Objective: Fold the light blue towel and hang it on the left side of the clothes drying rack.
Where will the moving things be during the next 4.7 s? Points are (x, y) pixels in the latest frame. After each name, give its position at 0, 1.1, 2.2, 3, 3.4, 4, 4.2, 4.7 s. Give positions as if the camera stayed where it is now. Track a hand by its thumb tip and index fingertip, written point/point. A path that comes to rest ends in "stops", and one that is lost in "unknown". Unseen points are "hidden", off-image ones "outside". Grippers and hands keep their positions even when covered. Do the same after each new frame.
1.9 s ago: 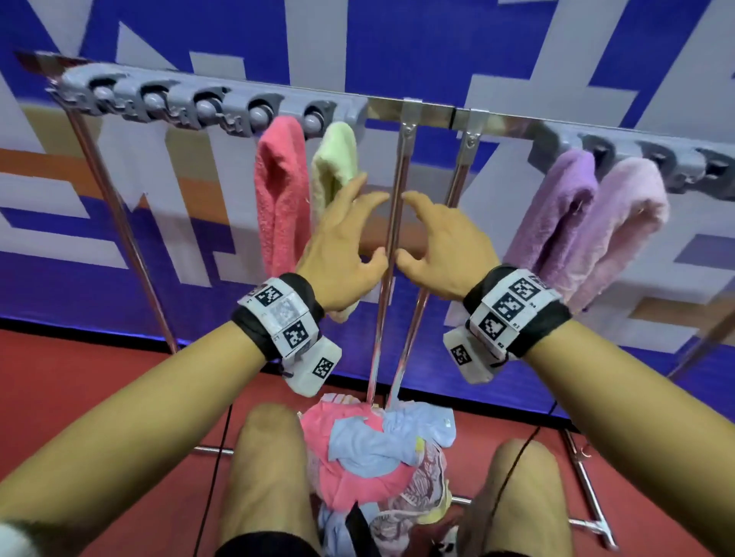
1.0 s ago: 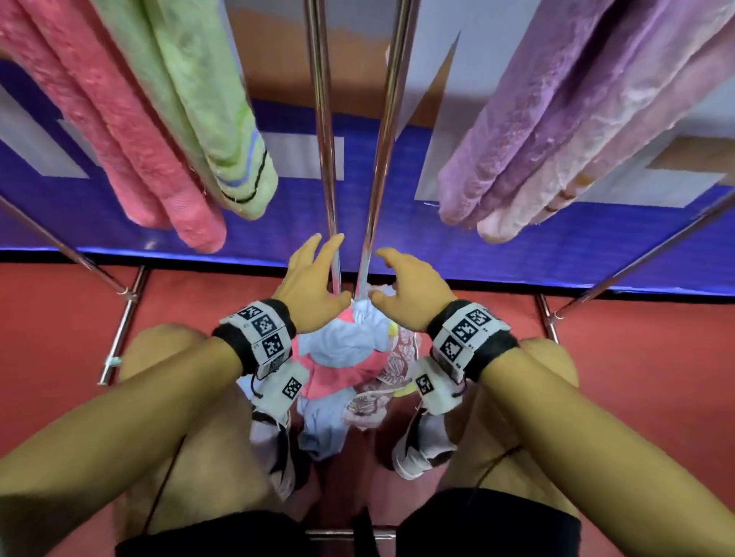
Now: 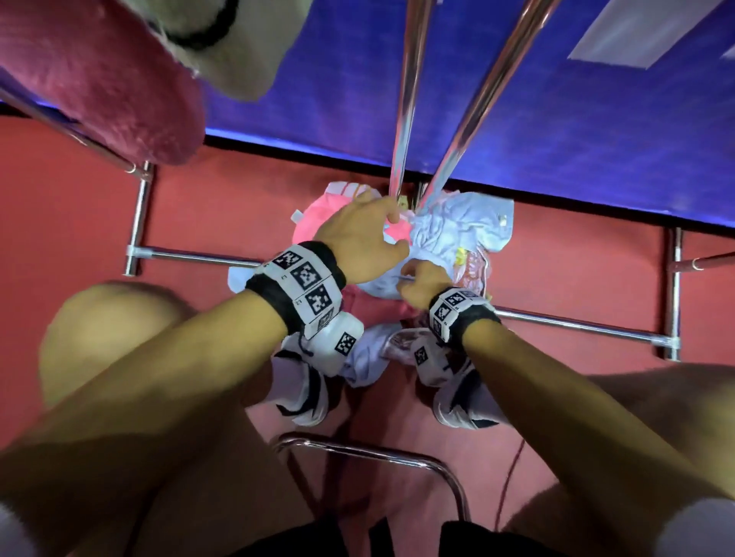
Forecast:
light blue towel: (434, 243) (415, 267) (452, 276) (464, 266) (438, 256) (442, 260) (454, 279) (596, 380)
left hand: (401, 241)/(393, 223) (417, 275)/(400, 266) (466, 244)/(466, 214) (409, 292)/(396, 281) (358, 259)/(354, 250) (340, 239)/(318, 242) (347, 234)/(329, 234) unknown
right hand: (402, 283)/(406, 274) (429, 242)/(461, 233) (439, 257)/(457, 241) (535, 213)/(545, 214) (559, 212)/(556, 200) (590, 223)/(590, 222) (606, 225)/(610, 226) unknown

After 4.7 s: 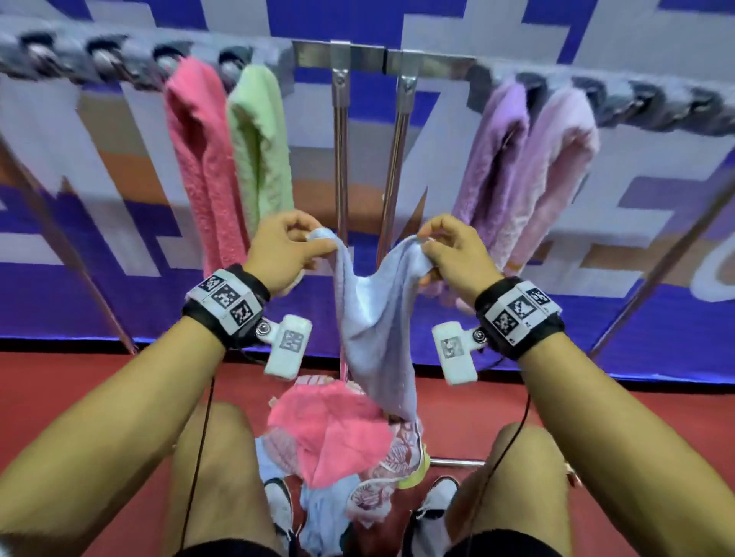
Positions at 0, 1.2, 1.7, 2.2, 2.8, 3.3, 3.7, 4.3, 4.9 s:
light blue towel: (379, 327) (354, 236) (388, 252) (377, 257) (381, 236) (355, 233) (353, 236) (387, 208) (373, 245)
left hand: (331, 247)/(321, 239) (360, 37)/(355, 39) (422, 57)/(424, 61) (401, 53)/(420, 54) (397, 83)/(407, 63) (340, 51)/(351, 26) (315, 59)/(324, 33) (324, 35)/(330, 17) (327, 44)/(337, 42)
right hand: (431, 250)/(422, 242) (473, 79)/(435, 74) (410, 75)/(412, 90) (404, 57)/(411, 89) (394, 58)/(406, 97) (417, 157)/(434, 163) (436, 82)/(455, 107) (465, 43)/(483, 19) (489, 68)/(451, 75)

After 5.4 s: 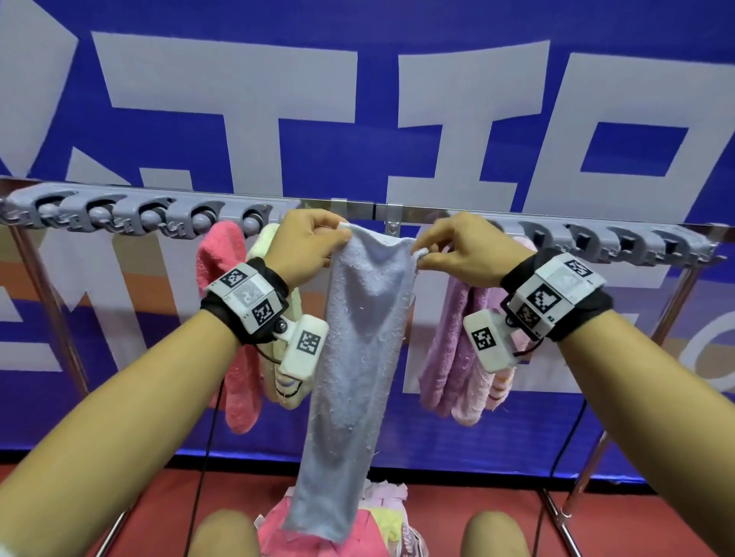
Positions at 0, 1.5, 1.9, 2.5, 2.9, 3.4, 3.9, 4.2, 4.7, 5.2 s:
light blue towel: (356, 379) (359, 374) (359, 381) (362, 395) (362, 391) (355, 391) (360, 397) (356, 386) (354, 390) (365, 372)
left hand: (347, 231)/(352, 229) (376, 242)/(384, 235) (378, 253)/(387, 241) (376, 258)/(386, 246) (377, 260)/(388, 248) (374, 263)/(384, 253) (375, 258)/(384, 251) (370, 253)/(377, 244) (372, 256)/(378, 246) (377, 217)/(384, 218)
right hand: (411, 260)/(410, 262) (408, 242)/(411, 260) (390, 272)/(397, 282) (412, 266)/(420, 272) (391, 270)/(405, 282) (412, 269)/(415, 261) (412, 277)/(414, 269) (411, 272)/(404, 272) (410, 281)/(408, 273) (384, 239)/(382, 227)

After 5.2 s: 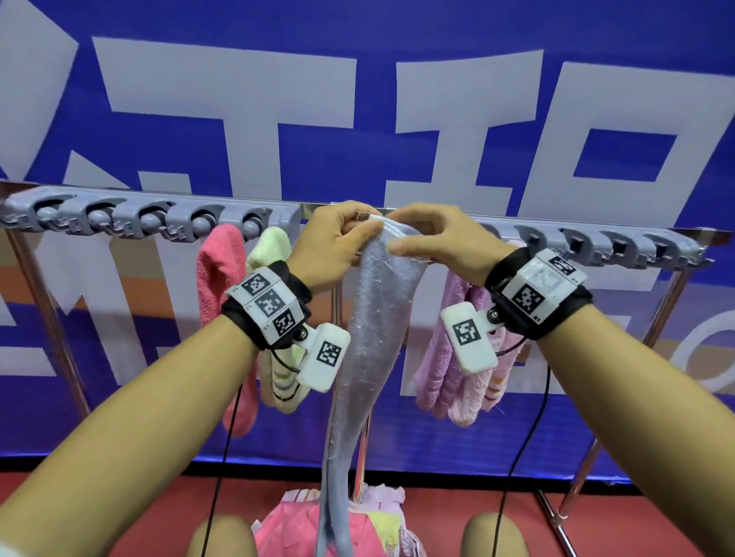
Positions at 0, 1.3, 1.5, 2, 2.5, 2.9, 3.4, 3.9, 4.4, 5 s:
light blue towel: (365, 373) (385, 335) (374, 332) (372, 357) (396, 351) (401, 352) (377, 358) (281, 367) (159, 309) (135, 279)
left hand: (376, 221)/(383, 222) (419, 263)/(416, 285) (396, 270)/(396, 294) (400, 287)/(388, 310) (393, 319)/(373, 339) (417, 295)/(415, 317) (387, 303)/(386, 324) (264, 319)/(266, 322) (151, 238)/(171, 238) (106, 219)/(101, 205)
right hand: (384, 242)/(381, 230) (427, 284)/(398, 263) (403, 303)/(398, 302) (432, 309)/(408, 302) (422, 315)/(425, 322) (408, 308)/(417, 319) (388, 314)/(394, 331) (288, 310)/(307, 314) (163, 247)/(162, 242) (174, 217)/(154, 215)

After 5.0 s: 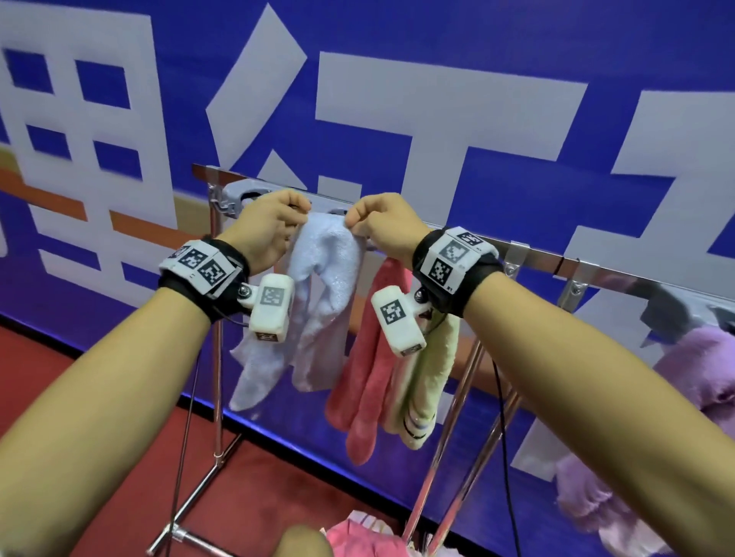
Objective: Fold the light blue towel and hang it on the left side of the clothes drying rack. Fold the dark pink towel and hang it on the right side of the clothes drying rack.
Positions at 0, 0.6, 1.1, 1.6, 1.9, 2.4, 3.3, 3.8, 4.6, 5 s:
light blue towel: (316, 287) (345, 299) (328, 306) (327, 326) (328, 323) (331, 325) (324, 324) (333, 332) (312, 424) (312, 424)
left hand: (305, 225)/(308, 212) (338, 234)/(353, 232) (339, 227)/(342, 231) (323, 277)/(344, 234) (330, 248)/(354, 228) (319, 259)/(340, 235) (352, 269)/(337, 266) (350, 264)/(320, 215) (532, 437)/(548, 406) (490, 503)/(508, 486)
right hand: (363, 234)/(351, 230) (372, 241)/(363, 242) (354, 261)/(356, 262) (328, 278)/(356, 253) (361, 252)/(358, 248) (361, 273)/(357, 268) (364, 276)/(373, 281) (377, 277)/(376, 260) (526, 448)/(516, 411) (490, 515)/(485, 501)

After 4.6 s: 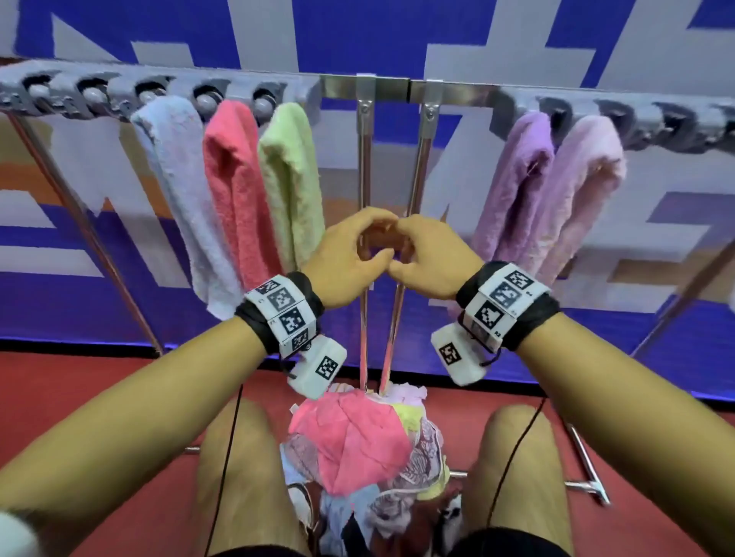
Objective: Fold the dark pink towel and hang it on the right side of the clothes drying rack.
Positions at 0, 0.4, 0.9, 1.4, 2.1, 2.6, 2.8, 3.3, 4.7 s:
bright pink towel: (349, 439) (349, 439) (349, 439) (349, 439) (364, 436) (376, 390) (378, 395) (385, 393) (380, 381)
left hand: (388, 252)/(398, 222) (386, 325)/(398, 308) (364, 356)/(365, 347) (361, 358)/(356, 346) (356, 377)/(358, 371) (372, 394)/(374, 389) (379, 387)/(376, 378) (397, 360)/(400, 361) (359, 379)/(351, 374)
right hand: (387, 263)/(381, 239) (388, 334)/(385, 326) (370, 386)/(368, 382) (363, 419)/(360, 418) (375, 463)/(379, 458) (383, 391)/(375, 376) (401, 384)/(400, 370) (411, 383)/(412, 380) (416, 352)/(423, 362)

